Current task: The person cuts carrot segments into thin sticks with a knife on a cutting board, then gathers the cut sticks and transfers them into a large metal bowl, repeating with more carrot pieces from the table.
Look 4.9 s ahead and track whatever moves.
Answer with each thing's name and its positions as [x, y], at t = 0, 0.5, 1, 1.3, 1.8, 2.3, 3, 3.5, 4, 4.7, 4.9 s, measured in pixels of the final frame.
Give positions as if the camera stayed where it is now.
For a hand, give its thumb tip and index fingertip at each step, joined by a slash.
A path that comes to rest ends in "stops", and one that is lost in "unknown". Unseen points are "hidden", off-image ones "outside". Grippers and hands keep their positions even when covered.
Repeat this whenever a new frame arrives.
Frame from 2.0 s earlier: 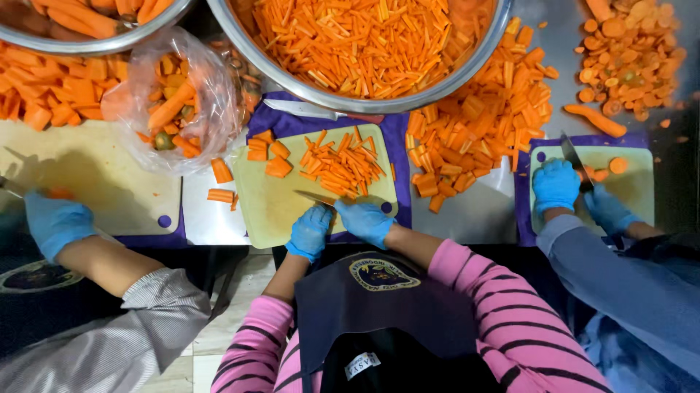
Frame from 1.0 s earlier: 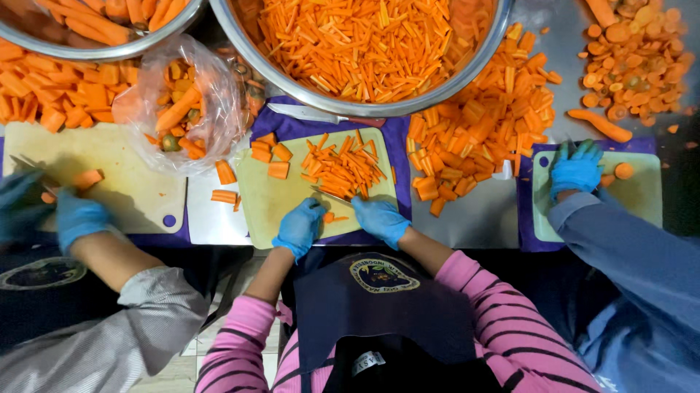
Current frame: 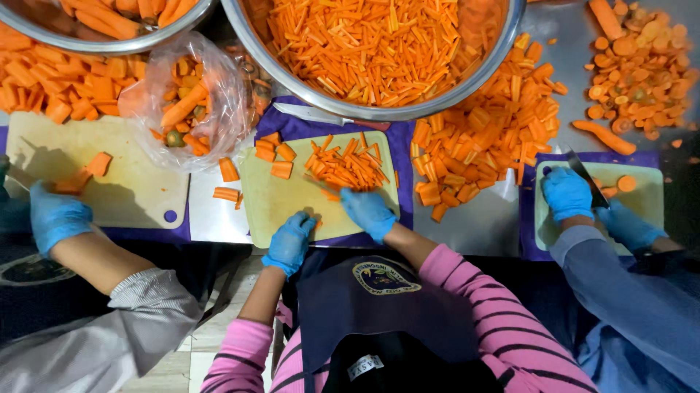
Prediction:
small kitchen knife: [334, 191] [337, 208] [323, 204] [324, 208] [340, 201] [342, 202] [334, 214] [326, 210] [346, 206] [334, 207] [335, 208]
long split carrot slab: [226, 194] [226, 194] [226, 194] [226, 194] [216, 191] [334, 223] [327, 209] [326, 208] hidden hidden hidden
wide carrot slab: [282, 169] [282, 169] [282, 169] [282, 169] [282, 169] [282, 169] [282, 169] [282, 169] [282, 183] [331, 205] [329, 205]
left hand: [308, 230]/[314, 219] [326, 222]/[332, 208] [327, 223]/[331, 211] [328, 223]/[331, 212] [235, 194]/[234, 179] [326, 228]/[328, 218] [327, 229]/[332, 214] [329, 224]/[332, 214] [285, 195]/[288, 174] [328, 230]/[335, 214] [324, 230]/[331, 214]
right hand: [339, 201]/[343, 195] [351, 220]/[346, 213] [343, 217]/[342, 212] [343, 219]/[339, 212] [354, 212]/[355, 207] [358, 213]/[358, 210] [347, 226]/[342, 218] [346, 223]/[345, 216] [361, 221]/[362, 217] [342, 209]/[343, 214] [347, 217]/[339, 211]

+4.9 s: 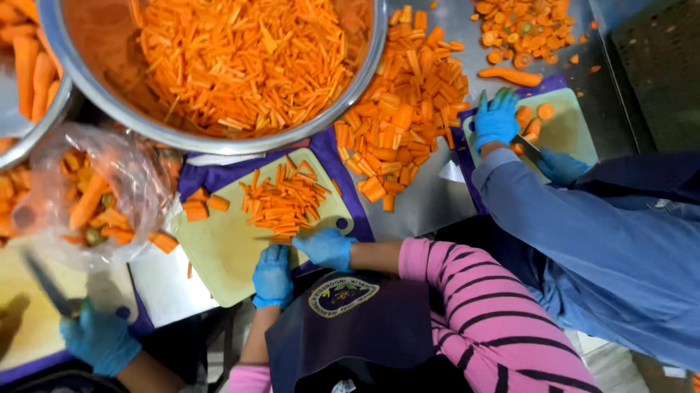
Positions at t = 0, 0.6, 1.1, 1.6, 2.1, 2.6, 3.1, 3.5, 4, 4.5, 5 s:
oblong carrot slab: [164, 241] [164, 241] [164, 241] [164, 241] [194, 245] [270, 242] [274, 243] [271, 244] hidden hidden hidden
left hand: [284, 265]/[286, 246] [283, 260]/[284, 244] [284, 260]/[284, 244] [253, 253]/[249, 242] [209, 242]/[196, 234] [273, 260]/[271, 245] [271, 261]/[270, 248] [272, 260]/[271, 250] [227, 245]/[219, 233] [238, 241]/[236, 232] [272, 259]/[279, 244]
right hand: [299, 245]/[291, 241] [292, 247]/[292, 244] [301, 248]/[294, 242] [296, 246]/[292, 239] [301, 238]/[301, 234] [306, 244]/[297, 239] [292, 245]/[288, 242] [289, 250]/[286, 248] [298, 248]/[293, 241] [308, 233]/[309, 230] [310, 238]/[310, 235]

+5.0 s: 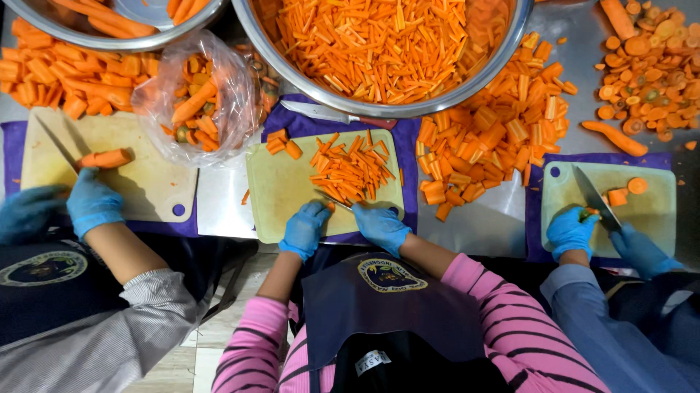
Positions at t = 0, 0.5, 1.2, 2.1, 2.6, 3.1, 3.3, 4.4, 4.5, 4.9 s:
small kitchen knife: [342, 204] [334, 208] [324, 211] [347, 202] [351, 209] [333, 205] [335, 208] [332, 200] [336, 202] [348, 208]
short carrot slab: [276, 145] [276, 145] [276, 145] [316, 203] [332, 208] [328, 200] [329, 202] hidden hidden hidden
small carrot slab: [293, 150] [293, 150] [293, 150] [293, 150] [293, 150] [293, 150] [293, 150] [293, 150] [293, 150] [294, 165]
left hand: [320, 221]/[331, 210] [327, 224]/[330, 211] [325, 224]/[327, 212] [321, 220]/[320, 209] [327, 220]/[332, 211] [331, 220]/[335, 207] [330, 221]/[333, 208] [330, 218]/[331, 210] [310, 196]/[310, 188] [301, 171]/[297, 159]
right hand: [361, 216]/[361, 213] [349, 216]/[346, 213] [344, 217]/[338, 211] [361, 213]/[363, 211] [368, 219]/[366, 215] [353, 216]/[350, 211] [352, 219]/[343, 207] [346, 214]/[348, 209] [351, 216]/[352, 210] [364, 220]/[364, 215]

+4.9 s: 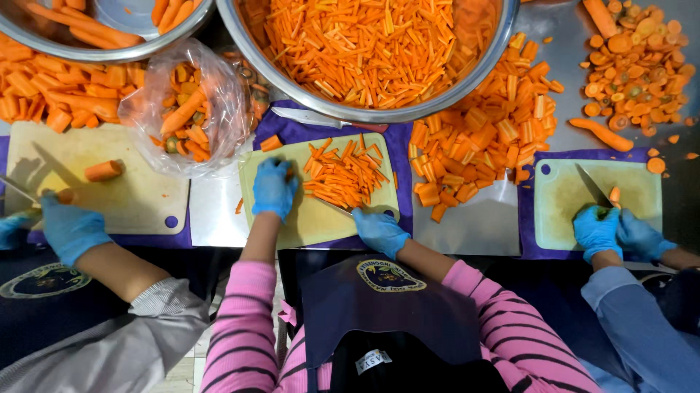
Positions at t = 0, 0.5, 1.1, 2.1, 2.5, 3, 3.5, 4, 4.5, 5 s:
small kitchen knife: [343, 211] [338, 210] [322, 209] [313, 215] [335, 220] [337, 206] [327, 214] [326, 215] [317, 211] [309, 212]
small carrot slab: [288, 170] [318, 217] [320, 213] [316, 214] hidden hidden hidden hidden hidden hidden
rectangular carrot slab: [270, 143] [270, 143] [270, 143] [270, 143] [272, 144] [299, 198] [301, 208] [304, 212] stops
left hand: [294, 176]/[290, 164] [317, 223]/[313, 213] [317, 225]/[319, 214] [317, 228]/[320, 217] [274, 158]/[270, 134] [300, 208]/[293, 194] [307, 212]/[296, 204] stops
right hand: [360, 223]/[359, 217] [355, 222]/[355, 218] [341, 222]/[336, 215] [334, 222]/[330, 216] [352, 230]/[350, 223] [351, 216]/[352, 208] [344, 227]/[345, 223] [348, 226]/[343, 219] [340, 218]/[336, 214] [324, 223]/[322, 213]

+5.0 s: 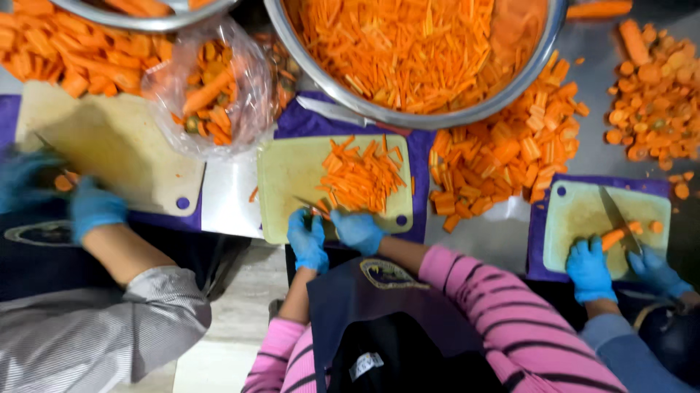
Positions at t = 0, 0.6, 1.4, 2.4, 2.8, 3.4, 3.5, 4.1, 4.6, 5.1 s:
small kitchen knife: [322, 210] [340, 211] [329, 212] [334, 223] [343, 206] [342, 213] [341, 215] [329, 213] [322, 216] [350, 198]
left hand: [317, 210]/[306, 205] [324, 221]/[328, 210] [325, 224]/[330, 212] [324, 192]/[331, 181] [320, 227]/[327, 213] [328, 222]/[325, 216] [329, 222]/[326, 218] [326, 223]/[324, 217] [325, 232]/[329, 221] [329, 216]/[332, 206]
right hand: [336, 222]/[335, 212] [359, 227]/[357, 221] [344, 223]/[337, 212] [351, 233]/[348, 225] [360, 219]/[362, 215] [363, 232]/[358, 224] [361, 233]/[356, 223] [347, 228]/[342, 221] [340, 227]/[340, 223] [358, 209]/[354, 200]

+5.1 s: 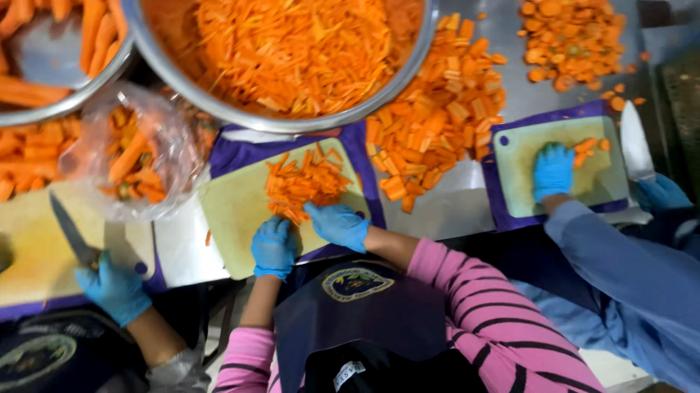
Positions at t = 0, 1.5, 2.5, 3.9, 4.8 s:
small kitchen knife: [304, 209] [353, 177] [353, 177] [307, 227] [313, 199]
handful of carrot slabs: hidden [424, 144] [220, 198] stops
left hand: [289, 232]/[288, 221] [425, 120]/[429, 112] [194, 199]/[177, 194] [243, 203]/[234, 196] [297, 222]/[296, 212]
right hand: [314, 217]/[309, 209] [442, 130]/[439, 123] [191, 173]/[191, 160] [327, 223]/[323, 217] [329, 217]/[330, 210]

